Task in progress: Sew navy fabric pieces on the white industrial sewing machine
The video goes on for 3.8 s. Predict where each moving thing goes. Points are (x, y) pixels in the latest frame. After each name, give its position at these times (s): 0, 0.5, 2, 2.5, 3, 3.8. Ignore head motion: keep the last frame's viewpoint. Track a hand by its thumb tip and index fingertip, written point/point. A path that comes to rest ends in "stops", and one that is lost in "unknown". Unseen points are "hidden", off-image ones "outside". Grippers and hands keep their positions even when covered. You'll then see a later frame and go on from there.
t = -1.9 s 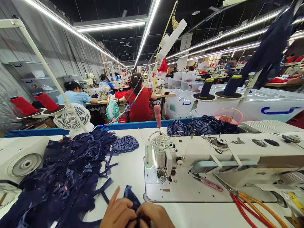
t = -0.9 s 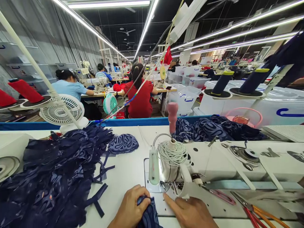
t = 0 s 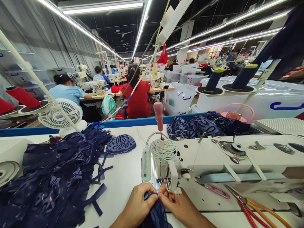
left hand: (156, 195)/(157, 198) (152, 186)/(153, 187) unknown
right hand: (160, 192)/(160, 199) (166, 202)/(160, 195) (166, 194)/(158, 186) (166, 192)/(159, 184) (182, 186)/(173, 185) (176, 192)/(166, 191)

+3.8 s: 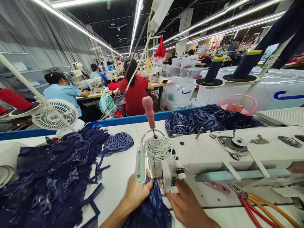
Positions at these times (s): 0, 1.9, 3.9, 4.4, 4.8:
navy patterned bra cup piece: (151, 208) outside (124, 159) stops
navy bra band with straps: hidden hidden (58, 167) (99, 203) outside
left hand: (149, 180)/(150, 179) outside/(160, 227) (69, 144)/(67, 144) unknown
right hand: (173, 190)/(163, 189) outside unknown

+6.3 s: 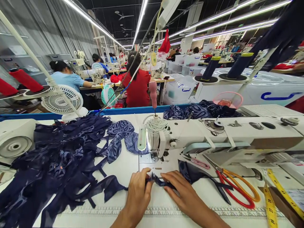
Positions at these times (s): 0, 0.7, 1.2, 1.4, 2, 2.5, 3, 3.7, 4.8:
navy bra band with straps: (158, 181) (158, 179) (159, 180) (160, 179) (161, 179) (161, 179) (160, 178) (160, 180) (164, 187)
left hand: (149, 179)/(152, 171) (154, 186)/(159, 180) (153, 186)/(159, 182) (153, 185)/(159, 181) (158, 187)/(161, 182) (158, 188)/(161, 182) (158, 185)/(161, 181) (152, 180)/(153, 182) (166, 188)/(156, 192)
right hand: (167, 186)/(160, 177) (164, 181)/(156, 175) (165, 181)/(156, 171) (165, 173)/(157, 164) (170, 184)/(162, 178) (169, 184)/(162, 178) (171, 184)/(162, 179) (171, 184)/(162, 178) (166, 190)/(167, 194)

